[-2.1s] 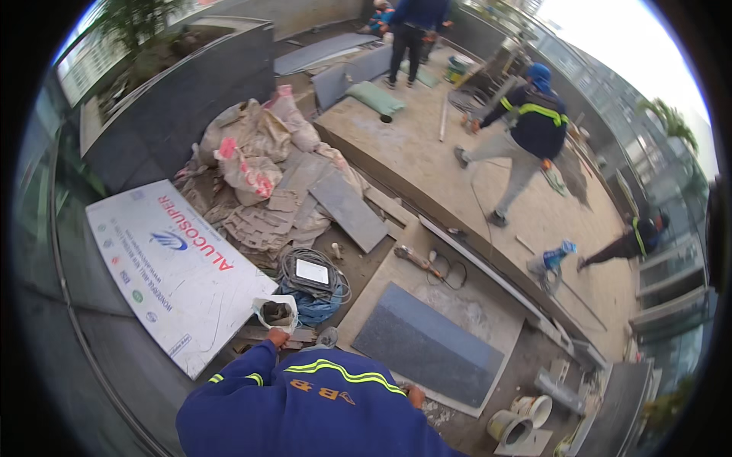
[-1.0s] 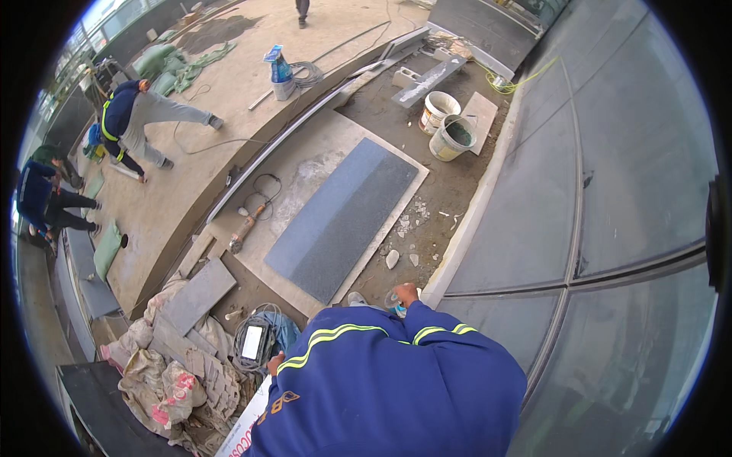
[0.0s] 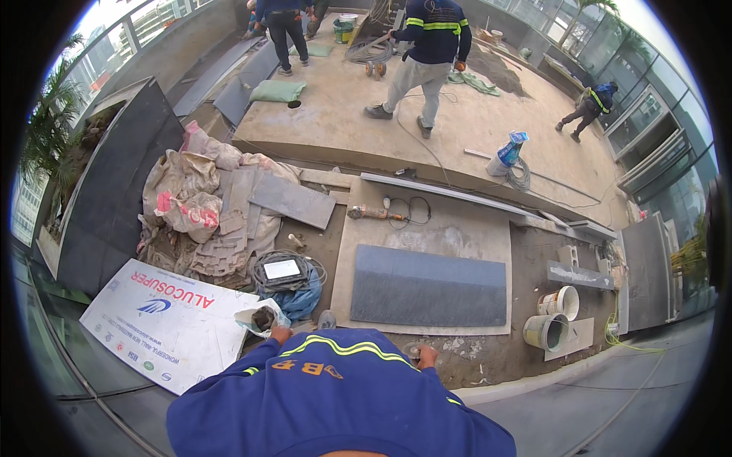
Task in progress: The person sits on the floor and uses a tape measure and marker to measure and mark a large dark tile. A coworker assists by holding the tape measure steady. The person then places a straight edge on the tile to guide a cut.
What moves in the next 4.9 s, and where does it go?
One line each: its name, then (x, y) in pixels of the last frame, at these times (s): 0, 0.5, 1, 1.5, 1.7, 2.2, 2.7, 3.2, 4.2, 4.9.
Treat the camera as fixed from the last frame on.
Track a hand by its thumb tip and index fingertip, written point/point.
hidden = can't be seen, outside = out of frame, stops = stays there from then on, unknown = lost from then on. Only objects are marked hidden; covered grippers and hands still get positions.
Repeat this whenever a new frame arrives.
round cutting disc: (414, 353) (414, 356) (413, 360) (399, 341) (386, 332) (369, 345) (383, 353) (387, 356) (367, 356) (359, 355)
left hand: (292, 336)/(291, 335) (293, 330)/(291, 332) (293, 337)/(292, 336) (303, 316)/(300, 325) (315, 332)/(311, 337) (332, 351)/(322, 354) (343, 352)/(333, 360) (350, 357)/(336, 363) (323, 331)/(304, 332) (320, 313)/(306, 314)
right hand: (418, 346)/(420, 344) (408, 366)/(410, 365) (418, 355)/(418, 354) (401, 340)/(397, 341) (388, 328)/(386, 337) (367, 348)/(371, 350) (383, 354)/(385, 367) (385, 359)/(389, 374) (368, 355)/(361, 370) (363, 352)/(351, 369)

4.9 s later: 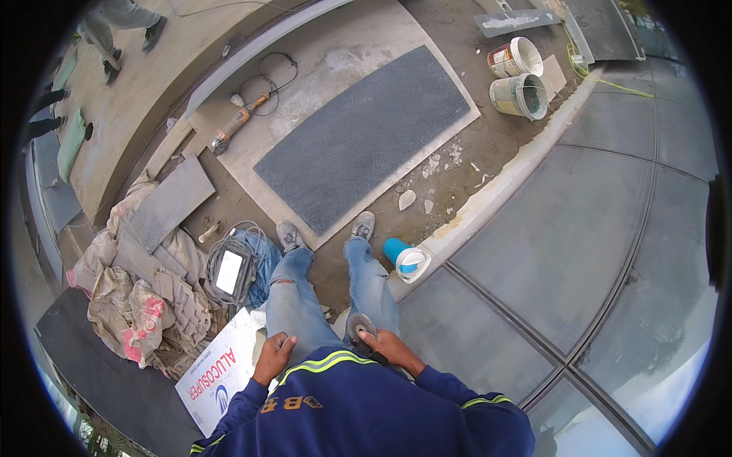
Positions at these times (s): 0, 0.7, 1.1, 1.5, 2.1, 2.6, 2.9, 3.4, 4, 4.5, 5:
round cutting disc: (361, 330) (377, 196) (380, 200) (370, 197) (370, 178) (386, 161) (392, 158) (392, 151) (348, 157) (351, 165) (357, 164)
large dark stone tile: (360, 135) (360, 135) (355, 146) (346, 143) (351, 135) stops
left hand: (294, 339)/(287, 350) (313, 220)/(305, 231) (311, 206)/(302, 226) (303, 205)/(293, 223) (290, 197)/(275, 214) (290, 197)/(271, 212) (300, 198)/(282, 214) (305, 197)/(290, 209) (306, 179)/(280, 171) (309, 180)/(281, 171) (328, 170)/(323, 155)
right hand: (363, 333)/(367, 343) (379, 195)/(377, 199) (381, 216)/(376, 204) (374, 207)/(367, 199) (370, 178)/(368, 183) (391, 160)/(381, 164) (395, 155)/(388, 161) (394, 151)/(388, 161) (350, 154)/(350, 152) (355, 161)/(361, 156) (357, 163)/(363, 156)

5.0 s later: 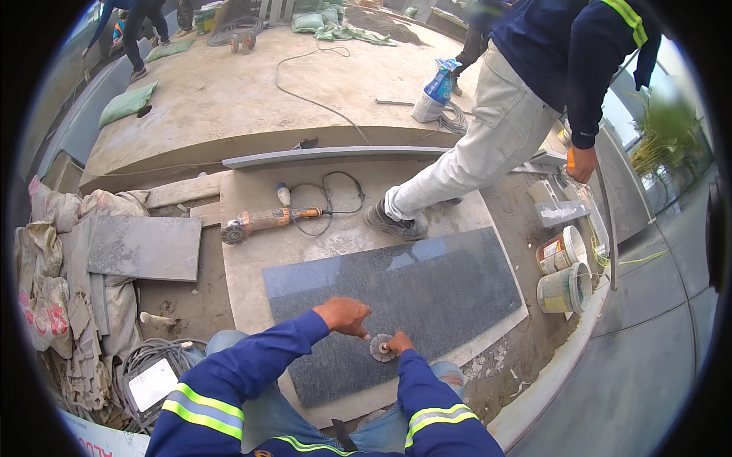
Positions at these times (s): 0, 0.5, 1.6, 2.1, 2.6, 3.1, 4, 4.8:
round cutting disc: (383, 347) (385, 344) (382, 343) (377, 342) (372, 339) (364, 347) (485, 364) (460, 361)
left hand: (365, 337)/(362, 316) (348, 334)/(348, 308) (347, 336)/(349, 311) (342, 337)/(347, 308) (341, 337)/(347, 309) (342, 370)/(346, 350) (353, 415)/(358, 406) (352, 413)/(355, 403)
right hand: (385, 346)/(394, 340) (386, 342)/(398, 340) (382, 342)/(392, 340) (385, 341)/(387, 340) (382, 338)/(384, 339) (369, 347)/(377, 343) (484, 352)/(490, 350) (459, 352)/(464, 349)

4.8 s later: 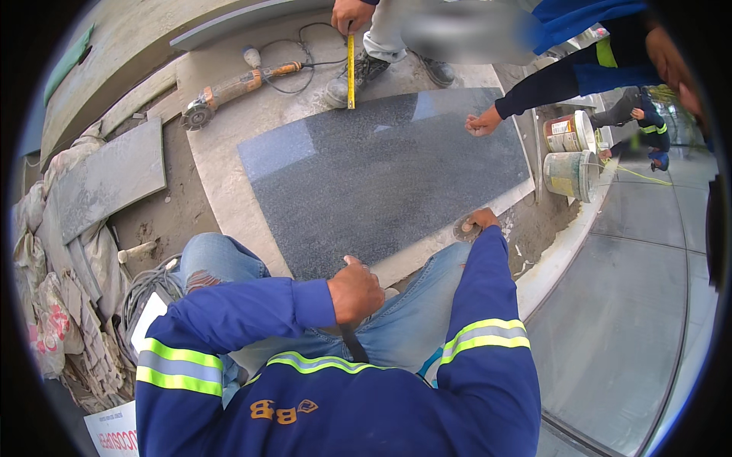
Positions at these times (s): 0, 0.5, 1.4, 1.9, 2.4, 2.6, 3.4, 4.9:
round cutting disc: (467, 230) (474, 231) (475, 228) (475, 226) (476, 228) (471, 224) (470, 222) (427, 233)
left hand: (362, 304)/(363, 290) (361, 317)/(366, 304) (350, 356)/(355, 340) (341, 349)/(345, 339) (342, 350)/(348, 339) (343, 348)/(350, 338) (351, 338)/(355, 328) (195, 252)/(193, 256)
right hand: (466, 220)/(470, 217) (473, 231)/(476, 226) (477, 218)/(476, 219) (477, 217)/(475, 217) (479, 218)/(478, 217) (474, 215)/(472, 213) (470, 214)/(469, 212) (425, 238)/(418, 233)

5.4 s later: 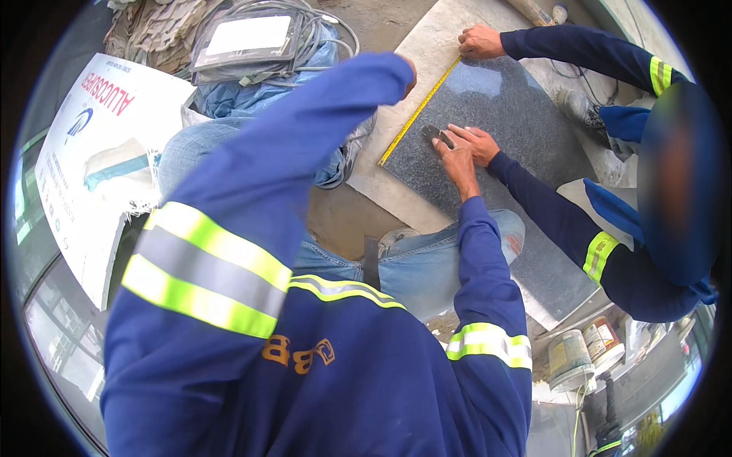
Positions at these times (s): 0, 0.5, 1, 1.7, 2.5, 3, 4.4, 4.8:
round cutting disc: (437, 137) (437, 123) (441, 124) (427, 123) (419, 134) stops
yellow tape measure: (419, 111) (436, 94) stops
left hand: (384, 105)/(384, 94) (414, 125)/(403, 125) (416, 125)/(405, 126) (418, 126)/(403, 127) (414, 130)/(404, 129) stops
right hand: (434, 140)/(436, 133) (438, 129)/(438, 116) (441, 131)/(441, 125) (428, 128)/(429, 121) (427, 144)/(421, 128) (424, 144)/(420, 130) stops

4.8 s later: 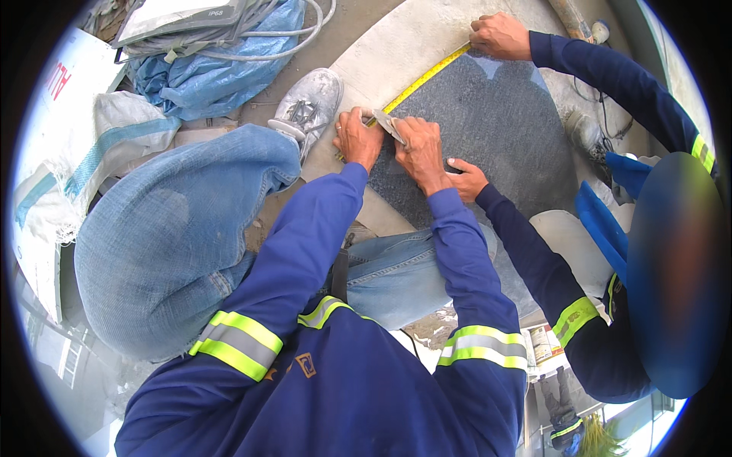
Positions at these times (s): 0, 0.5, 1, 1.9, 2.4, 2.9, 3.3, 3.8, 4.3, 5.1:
round cutting disc: (389, 127) (387, 121) (405, 127) (493, 170) (499, 171) (481, 152) (471, 149) (456, 150) stops
yellow tape measure: (422, 79) (423, 76) (426, 77) (433, 97) (544, 270) stops
left hand: (384, 120)/(370, 114) (383, 118)/(370, 115) (386, 120)/(371, 115) (364, 79)/(363, 86) (387, 62)/(382, 66) (427, 62)/(419, 59) (425, 59)/(414, 58) (415, 51)/(406, 50) (394, 30)/(394, 37) (395, 40)/(396, 47)
right hand: (399, 137)/(395, 126) (397, 133)/(393, 124) (401, 130)/(399, 121) (482, 177)/(485, 171) (490, 174)/(495, 166) (471, 162)/(473, 157) (462, 160)/(464, 158) (449, 162)/(453, 156) (456, 167)/(460, 159) (455, 163)/(461, 155)

